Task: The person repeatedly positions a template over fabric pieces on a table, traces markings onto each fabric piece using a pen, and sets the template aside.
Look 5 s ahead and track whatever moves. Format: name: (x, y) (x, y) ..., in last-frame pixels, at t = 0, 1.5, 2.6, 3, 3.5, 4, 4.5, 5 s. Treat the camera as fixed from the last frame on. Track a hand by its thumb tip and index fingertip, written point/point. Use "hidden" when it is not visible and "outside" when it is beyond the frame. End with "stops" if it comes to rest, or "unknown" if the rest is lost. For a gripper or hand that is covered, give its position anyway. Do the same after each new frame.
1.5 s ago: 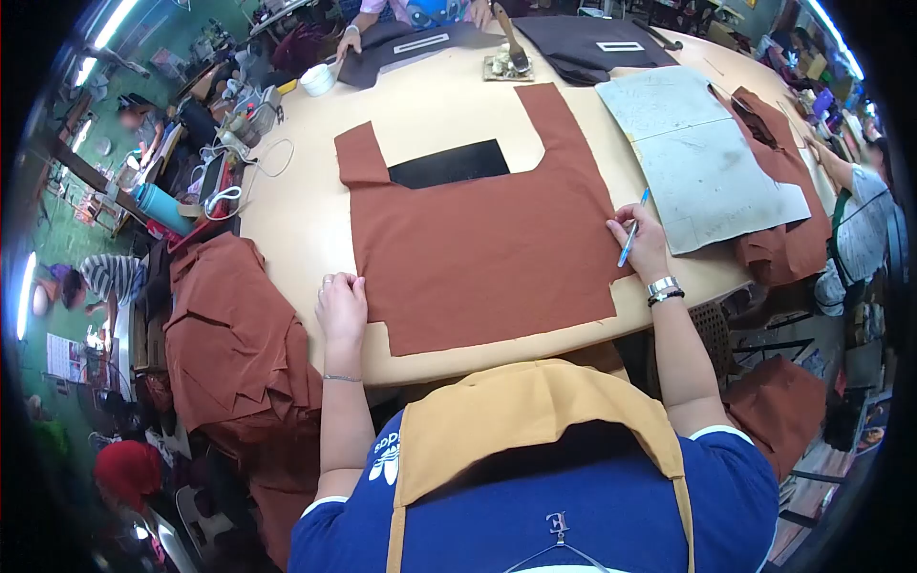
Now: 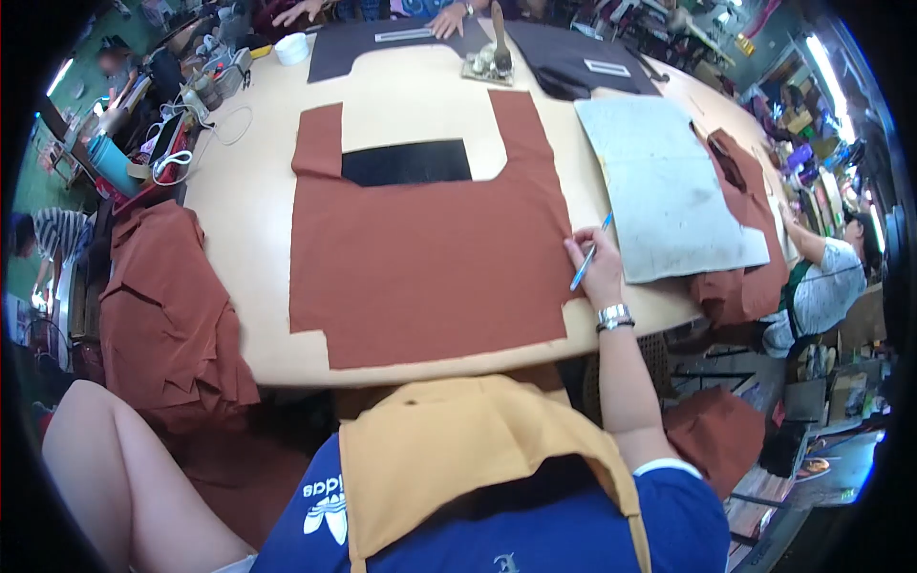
white bag-shaped template: (662, 189) (689, 170) (482, 184) (434, 268) (435, 262) (440, 257) (439, 261) (430, 262)
blue pen: (589, 255) hidden (734, 186) (611, 262) (590, 256) (593, 258) (596, 260) (599, 262)
rust-brown fabric piece: (434, 265) (450, 352) stops
left hand: (393, 496)/(457, 442) (352, 339)/(324, 298) (347, 210)/(398, 201) (309, 268)/(290, 244) stops
right hand: (568, 243)/(579, 242) (737, 232)/(739, 263) (682, 114)/(640, 88) (576, 241)/(581, 222) (563, 249)/(577, 234) (566, 252)/(578, 237) stops

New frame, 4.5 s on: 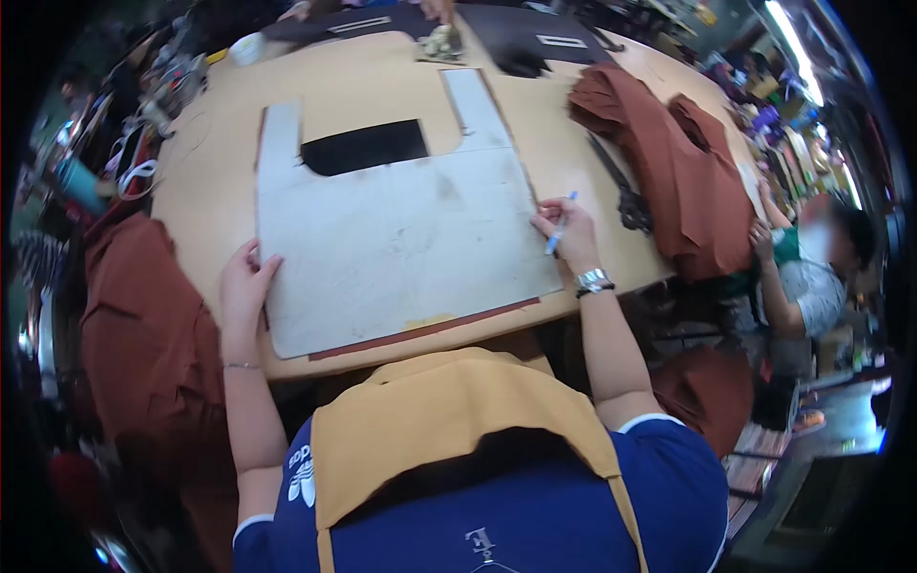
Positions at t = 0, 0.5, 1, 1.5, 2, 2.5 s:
blue pen: (560, 225) (564, 226) (563, 226) (565, 226) (577, 221) (531, 183)
left hand: (278, 259)/(261, 240) (277, 261)/(258, 244) (275, 262)/(262, 248) (274, 262)/(259, 243) (282, 237)/(267, 210) (377, 201)/(370, 165)
right hand: (534, 220)/(543, 206) (534, 219)/(543, 205) (534, 221)/(542, 205) (534, 218)/(541, 204) (556, 195)/(555, 193) (504, 169)/(500, 161)

